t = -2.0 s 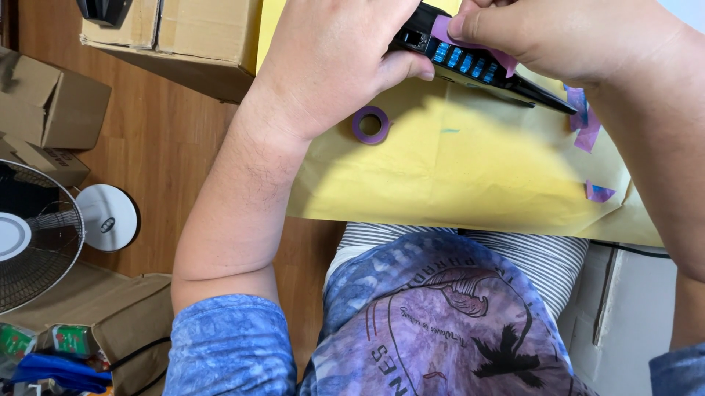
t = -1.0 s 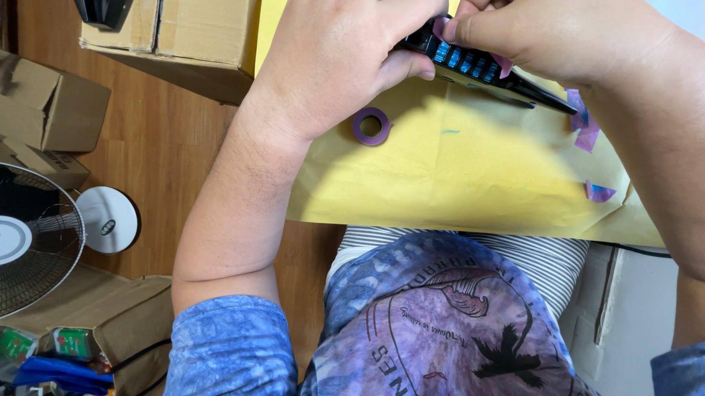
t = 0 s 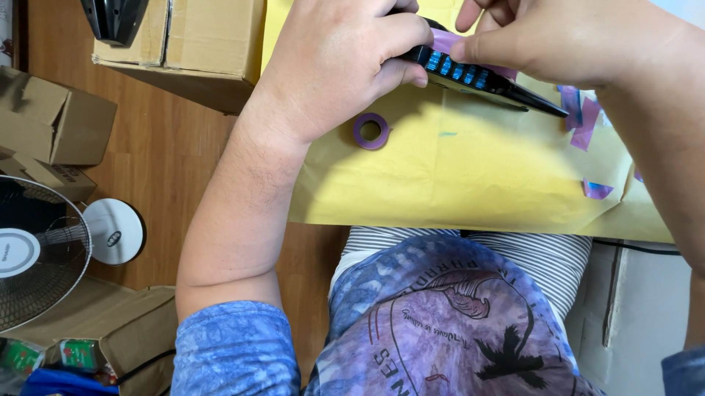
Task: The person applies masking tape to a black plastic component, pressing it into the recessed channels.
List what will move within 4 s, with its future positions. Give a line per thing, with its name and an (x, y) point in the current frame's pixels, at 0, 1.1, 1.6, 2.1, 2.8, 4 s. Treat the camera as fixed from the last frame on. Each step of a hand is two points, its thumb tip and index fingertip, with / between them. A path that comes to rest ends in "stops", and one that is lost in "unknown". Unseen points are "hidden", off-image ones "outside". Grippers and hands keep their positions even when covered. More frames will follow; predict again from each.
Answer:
right hand: (446, 47)/(463, 35) (479, 54)/(478, 27) (476, 58)/(481, 27) (495, 64)/(490, 28) (494, 65)/(488, 28) (455, 57)/(462, 18)

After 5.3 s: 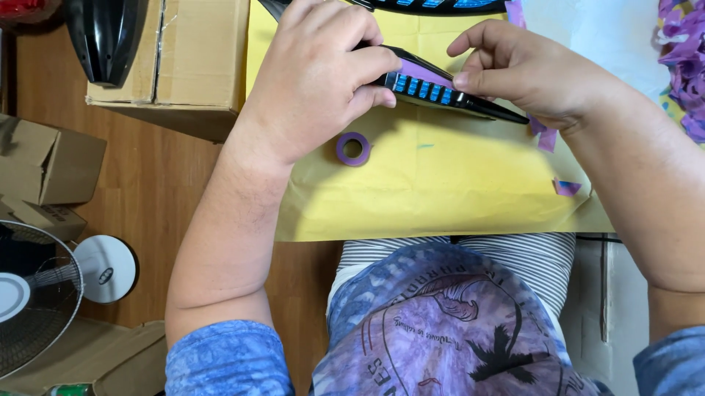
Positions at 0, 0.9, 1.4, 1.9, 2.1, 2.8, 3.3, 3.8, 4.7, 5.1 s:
black plastic component with small blue vents: (388, 80) (382, 64) (374, 63) (382, 54) (379, 54) (378, 42) (371, 31) stops
roll of purple masking tape: (352, 148) (352, 148) (352, 148) (352, 148) (352, 148) (348, 151) (358, 154) (362, 154) (389, 164) (376, 147)
strip of purple masking tape: (427, 75) (427, 54) (415, 45) hidden hidden hidden hidden hidden hidden hidden
strip of purple masking tape: hidden hidden hidden hidden hidden hidden hidden (408, 171) (398, 168) (439, 185)
left hand: (399, 102)/(389, 73) (392, 86)/(372, 59) (375, 99)/(367, 32) (363, 52)/(370, 2) (360, 54)/outside (354, 40)/(335, 6) (372, 177)/(351, 158) (376, 159)/(352, 170) (398, 168)/(369, 173) (371, 149)/(354, 163)
right hand: (459, 80)/(451, 54) (549, 143)/(569, 112) (496, 171)/(506, 146) (486, 173)/(490, 152) (480, 173)/(482, 153) (367, 148)/(361, 145) (375, 148)/(381, 152) (443, 171)/(448, 182) (401, 168)/(401, 162) (403, 243)/(394, 238)

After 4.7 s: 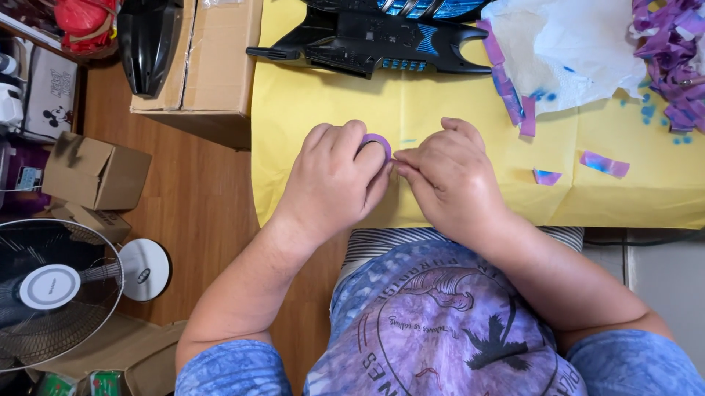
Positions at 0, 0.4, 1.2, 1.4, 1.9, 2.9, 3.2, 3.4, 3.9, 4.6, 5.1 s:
black plastic component with small blue vents: (369, 41) (369, 41) (365, 36) (362, 37) (356, 71) (365, 117) (389, 112) (389, 110) (394, 95) (434, 166) (441, 158)
roll of purple masking tape: (376, 148) (366, 138) (334, 146) stops
strip of purple masking tape: hidden hidden hidden hidden (393, 52) (425, 101) (432, 95) (432, 90) (429, 32) (441, 87) (417, 95)
strip of purple masking tape: (394, 161) (432, 176) (516, 210) (535, 212) (534, 128) (511, 44) (507, 36) (507, 30) (603, 91) (546, 175) (520, 94)
left hand: (392, 159)/(368, 165) (371, 145)/(357, 158) (347, 23)/outside (338, 40)/(317, 0) (331, 104)/(317, 111) (307, 149)/(298, 168) (380, 145)/(389, 77) (378, 124)/(393, 77) (395, 120)/(386, 37) (449, 201)/(413, 109) (451, 189)/(409, 123)
right hand: (398, 162)/(398, 156) (398, 229)/(391, 224) (514, 211)/(516, 209) (527, 208)/(534, 207) (535, 122)/(547, 120) (488, 104)/(511, 48) (496, 89)/(505, 41) (494, 84)/(509, 34) (583, 125)/(604, 105) (561, 163)/(570, 148) (525, 133)/(539, 82)

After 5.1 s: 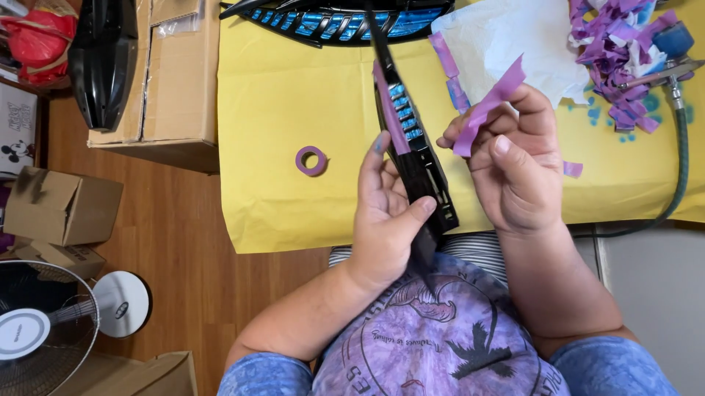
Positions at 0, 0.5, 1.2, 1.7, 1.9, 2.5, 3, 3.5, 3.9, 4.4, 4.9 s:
black plastic component with small blue vents: (419, 171) (411, 184) (423, 192) (415, 178) (414, 175) (422, 194) (415, 194) (418, 175) (417, 176) (385, 192) (388, 197)
strip of purple masking tape: (390, 110) hidden hidden hidden hidden (384, 175) (375, 164) (376, 147) (374, 145) (352, 178) (359, 178)
strip of purple masking tape: (488, 105) (451, 109) (450, 120) (461, 115) (462, 113) (429, 116) (417, 139) (387, 101) (376, 85) (370, 93) (398, 103)
left hand: (431, 200)/(385, 137) (426, 235)/(382, 174) (421, 156)/(415, 162) (317, 151)/(341, 123) (330, 144)/(335, 100) (351, 142)/(332, 128) (337, 128)/(337, 111) (341, 107)/(332, 75) (347, 80)/(347, 96) (351, 78)/(345, 96) (339, 92)/(362, 80)
right hand: (496, 142)/(505, 92) (469, 147)/(467, 99) (456, 149)/(467, 103) (458, 127)/(474, 104) (459, 125)/(474, 97) (444, 115)/(442, 114) (405, 119)/(410, 122) (399, 96)/(392, 89) (382, 97)/(376, 67) (378, 101)/(375, 71) (401, 99)/(404, 107)

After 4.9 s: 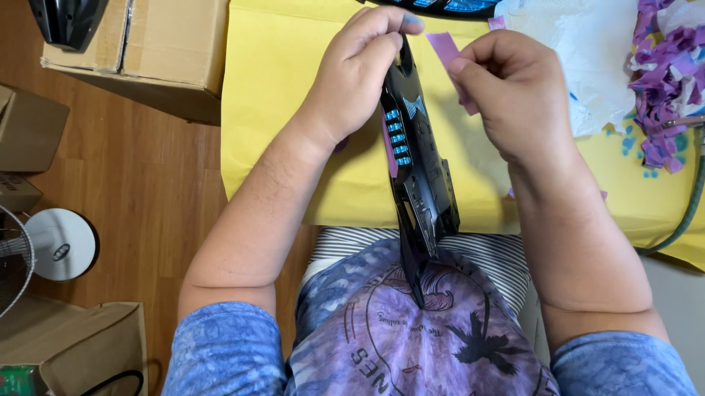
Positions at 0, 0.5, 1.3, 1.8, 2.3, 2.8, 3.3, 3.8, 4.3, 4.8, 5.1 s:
black plastic component with small blue vents: (419, 176) (435, 193) (450, 192) (455, 190) (455, 190) (457, 190) (460, 193) (455, 198) (451, 200) stops
strip of purple masking tape: (389, 148) (414, 135) (428, 143) (432, 145) (432, 145) (433, 145) (437, 145) (433, 164) (429, 166) stops
strip of purple masking tape: (452, 68) (456, 128) (452, 126) (457, 127) (460, 132) (460, 134) (460, 138) (464, 152) (452, 139) stops
left hand: (390, 40)/(419, 30) (417, 50)/(417, 43) (436, 73)/(448, 31) (446, 88)/(453, 37) (444, 91)/(450, 39) (447, 92)/(449, 48) (452, 95)/(450, 52) (449, 100)/(445, 57) (438, 100)/(434, 61) stops
right hand: (455, 64)/(459, 75) (458, 113)/(459, 130) (453, 110)/(457, 126) (449, 110)/(455, 130) (445, 109)/(458, 131) (442, 110)/(454, 133) (441, 110)/(457, 137) (440, 117)/(460, 148) (446, 147)/(452, 171) (443, 151)/(455, 176) (441, 153)/(453, 177)

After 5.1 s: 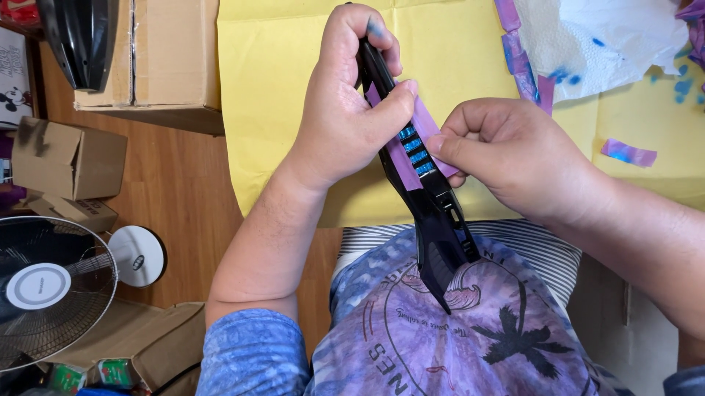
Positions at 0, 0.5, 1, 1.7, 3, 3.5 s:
left hand: (403, 86)/(383, 49) (403, 85)/(386, 48) (407, 88)/(391, 48) (402, 86)/(385, 46) (398, 72)/(390, 54) (393, 77)/(385, 57)
right hand: (428, 140)/(443, 165) (427, 139)/(441, 162) (433, 149)/(452, 173) (435, 156)/(454, 183) (422, 140)/(426, 120) (435, 114)/(433, 84)

